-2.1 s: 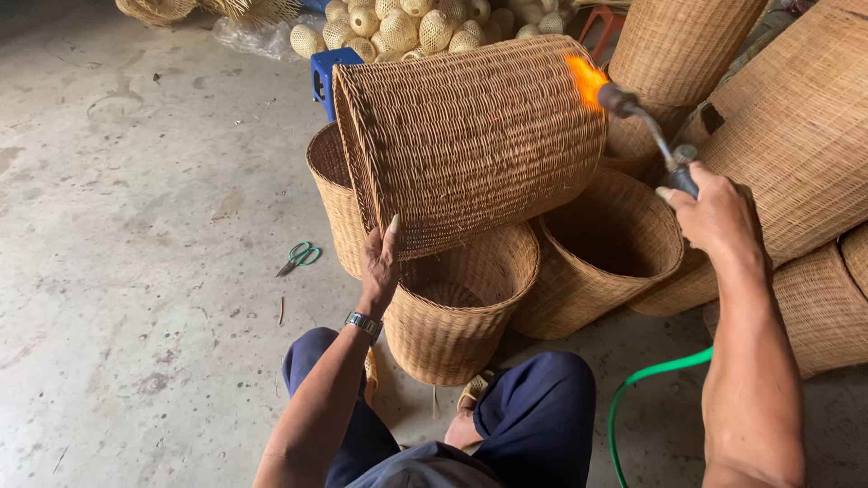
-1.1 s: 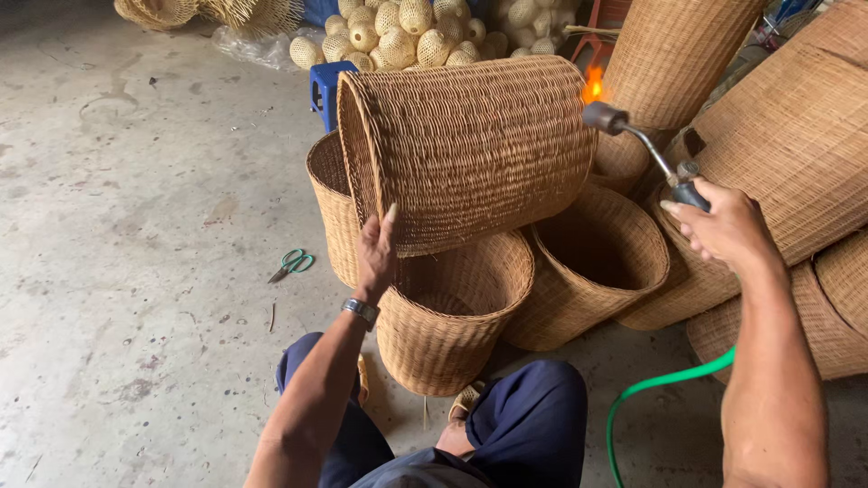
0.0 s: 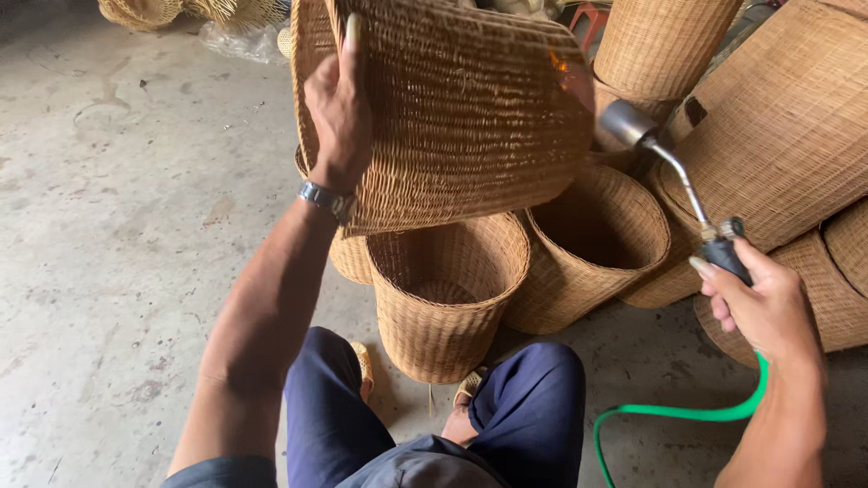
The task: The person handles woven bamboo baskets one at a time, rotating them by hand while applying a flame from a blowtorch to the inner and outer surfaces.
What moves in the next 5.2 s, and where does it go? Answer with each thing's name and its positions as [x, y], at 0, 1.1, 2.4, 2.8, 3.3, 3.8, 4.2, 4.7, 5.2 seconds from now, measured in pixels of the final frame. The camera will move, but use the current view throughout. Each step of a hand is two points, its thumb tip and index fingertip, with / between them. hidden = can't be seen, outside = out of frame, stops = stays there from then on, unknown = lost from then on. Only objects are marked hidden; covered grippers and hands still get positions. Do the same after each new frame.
cylindrical woven bamboo basket: [445, 115] [517, 171] [506, 155] [506, 161] [510, 176] [508, 176] [502, 169] [503, 152] [501, 145]
gas blowtorch with green hose: [689, 194] [610, 231] [589, 174] [568, 153] [625, 99] [614, 70] [683, 97] [685, 136] [666, 157]
left hand: [347, 46]/[354, 90] [397, 209]/[402, 213] [407, 209]/[420, 223] [407, 218]/[420, 228] [406, 254]/[413, 243] [406, 259]/[416, 254] [404, 253]/[417, 254] [407, 203]/[411, 205] [413, 194]/[415, 199]
right hand: [701, 266]/[702, 260] [645, 300]/[655, 277] [627, 255]/[637, 228] [619, 214]/[626, 202] [662, 146]/[670, 130] [667, 102]/[657, 90] [741, 146]/[738, 114] [715, 200]/[713, 184] [673, 228]/[680, 208]

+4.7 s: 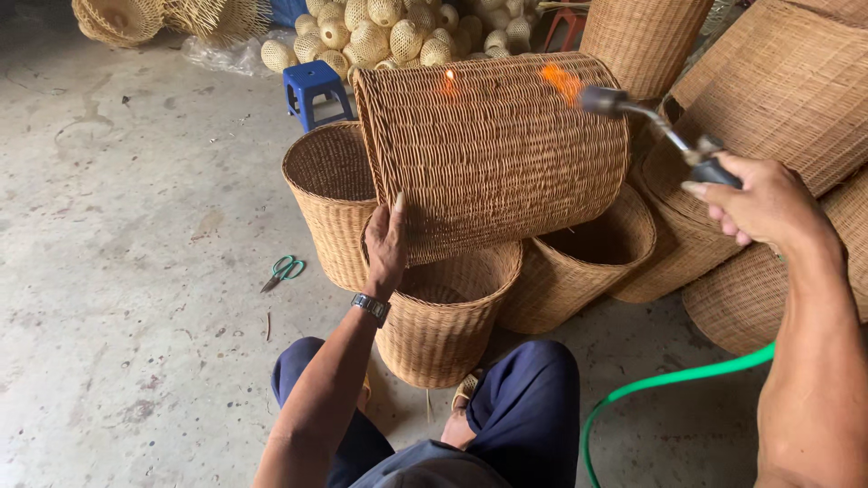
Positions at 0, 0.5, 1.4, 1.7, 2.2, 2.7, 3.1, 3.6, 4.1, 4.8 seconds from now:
cylindrical woven bamboo basket: [492, 153] [490, 146] [461, 142] [467, 146] [468, 151] [466, 152] [463, 149] [456, 143] [453, 136] [445, 135]
gas blowtorch with green hose: [669, 133] [652, 154] [544, 175] [500, 167] [598, 130] [578, 132] [640, 137] [632, 162] [528, 183] [534, 182]
left hand: [399, 205]/[403, 208] [405, 196]/[407, 202] [381, 153]/[388, 174] [413, 205]/[399, 191] [429, 246]/[424, 248] [428, 248]/[425, 238] [421, 240]/[421, 243] [418, 222]/[420, 217] [418, 221]/[412, 218] [411, 204]/[414, 199]
right hand: [700, 195]/[698, 179] [661, 223]/[667, 204] [584, 236]/[594, 227] [541, 217]/[546, 194] [621, 193]/[631, 184] [614, 197]/[610, 170] [660, 194]/[667, 193] [652, 217]/[659, 200] [562, 244]/[565, 232] [557, 252]/[562, 240]

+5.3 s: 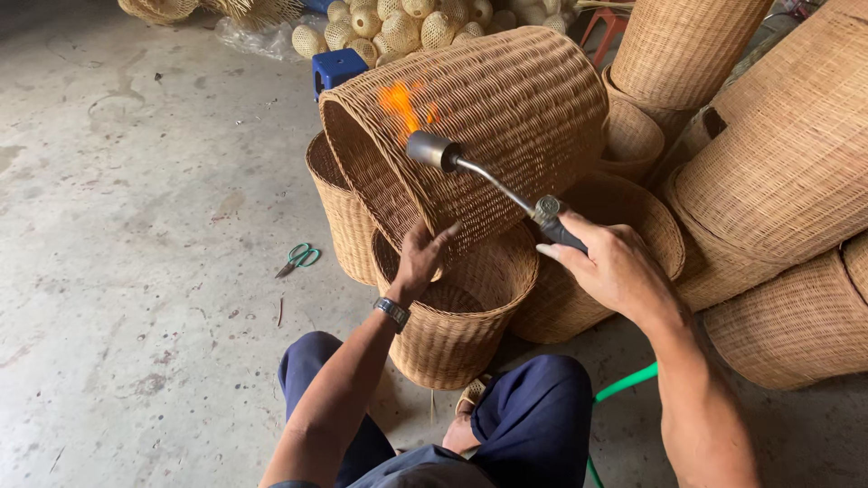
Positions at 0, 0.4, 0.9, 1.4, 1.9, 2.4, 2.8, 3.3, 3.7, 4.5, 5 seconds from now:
gas blowtorch with green hose: [507, 191] [520, 193] [572, 141] [621, 115] [581, 140] [633, 154] [614, 203] [632, 184] [498, 191] [526, 226] [564, 229]
left hand: [451, 228]/[433, 211] [456, 240]/[456, 232] [463, 263]/[446, 243] [459, 269]/[455, 253] [455, 263]/[459, 260] [377, 193]/[388, 199] [377, 222]/[370, 230] [385, 241]/[381, 233] [385, 244]/[385, 243] [384, 232]/[391, 228] [381, 208]/[392, 221]
right hand: [553, 244]/[556, 218] [576, 247]/[577, 219] [602, 204]/[615, 199] [656, 169]/[661, 151] [623, 194]/[620, 177] [671, 218]/[666, 205] [639, 271]/[642, 252] [641, 247]/[652, 235] [537, 246]/[550, 237] [542, 296]/[552, 283] [561, 297]/[568, 290]

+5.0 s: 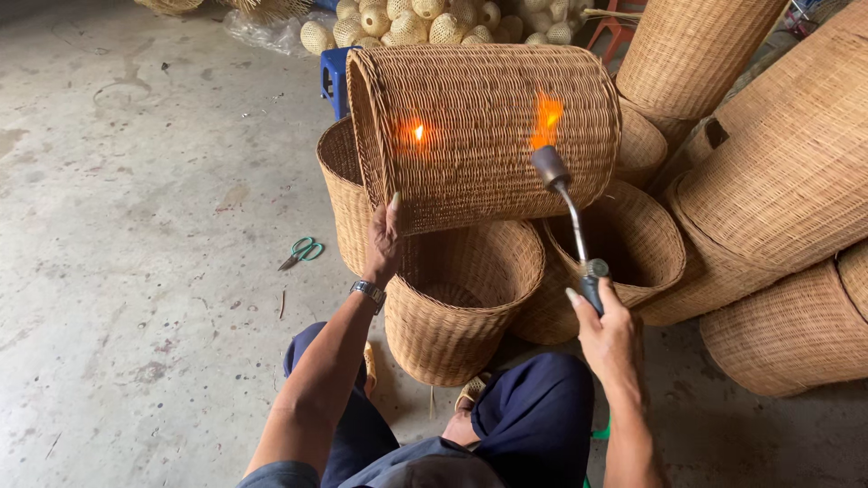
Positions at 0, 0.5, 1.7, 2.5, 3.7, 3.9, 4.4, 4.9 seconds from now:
cylindrical woven bamboo basket: [484, 136] [472, 125] [469, 118] [469, 119] [522, 147] stops
gas blowtorch with green hose: [576, 228] [613, 175] [628, 165] [575, 192] [744, 242] [666, 236] [524, 228] [582, 171]
left hand: [394, 202]/[404, 215] [390, 182]/[400, 199] [387, 165]/[398, 189] [417, 229]/[414, 220] [452, 140]/[433, 119] [450, 244]/[427, 202] [437, 236]/[431, 241] [439, 240]/[432, 249]
right hand: [572, 294]/[579, 288] [609, 230]/[619, 233] [621, 223]/[629, 223] [594, 258]/[600, 243] [716, 324]/[721, 321] [651, 320]/[658, 310] [554, 296]/[561, 282] [615, 234]/[629, 225]

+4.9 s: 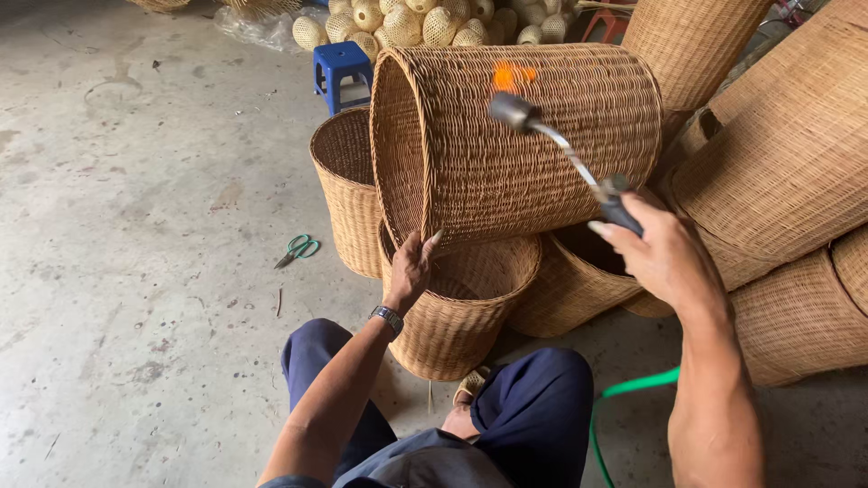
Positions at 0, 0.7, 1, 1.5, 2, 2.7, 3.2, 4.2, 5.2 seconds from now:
cylindrical woven bamboo basket: [513, 142] [514, 141] [514, 140] [513, 133] [505, 128] [483, 109] [474, 104] [507, 100] [492, 152]
gas blowtorch with green hose: [576, 163] [678, 134] [687, 172] [575, 202] [654, 182] [659, 159] [537, 169] [725, 232] [578, 194]
left hand: [436, 235]/[429, 245] [436, 243]/[421, 235] [434, 234]/[416, 228] [429, 229]/[420, 219] [429, 224]/[410, 208] [418, 161]/[421, 169] [424, 179]/[411, 174] [432, 47]/[428, 67] [424, 211]/[396, 193]
right hand: [609, 224]/[623, 215] [706, 197]/[709, 191] [704, 232]/[713, 215] [602, 268]/[602, 253] [634, 238]/[651, 222] [638, 213]/[651, 201] [564, 219]/[570, 216] [706, 297]/[714, 287] [609, 255]/[622, 233]

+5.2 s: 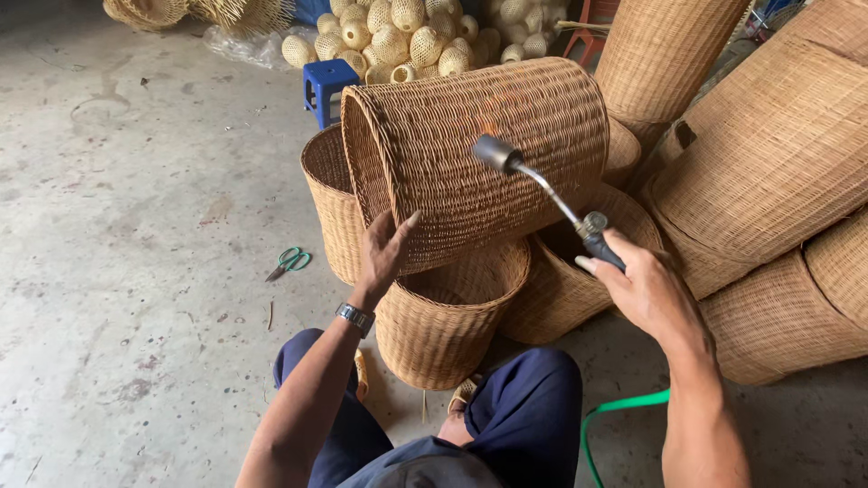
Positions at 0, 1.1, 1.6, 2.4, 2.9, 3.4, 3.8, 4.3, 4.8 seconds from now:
gas blowtorch with green hose: [559, 202] [661, 183] [633, 115] [501, 181] [482, 214] [473, 222] [461, 333] [506, 242] [403, 59]
left hand: [412, 220]/[385, 204] [414, 261]/[396, 282] [417, 274]/[401, 269] [412, 233]/[403, 228] [409, 247]/[389, 238] [403, 284]/[371, 273] [336, 302]/[311, 297] [333, 314]/[322, 306] [335, 317]/[327, 312]
right hand: [590, 259]/[602, 238] [673, 240]/[683, 220] [654, 174]/[658, 167] [542, 237]/[543, 204] [536, 277]/[531, 219] [531, 289]/[523, 234] [508, 391]/[504, 339] [551, 308]/[550, 261] [462, 84]/[477, 73]

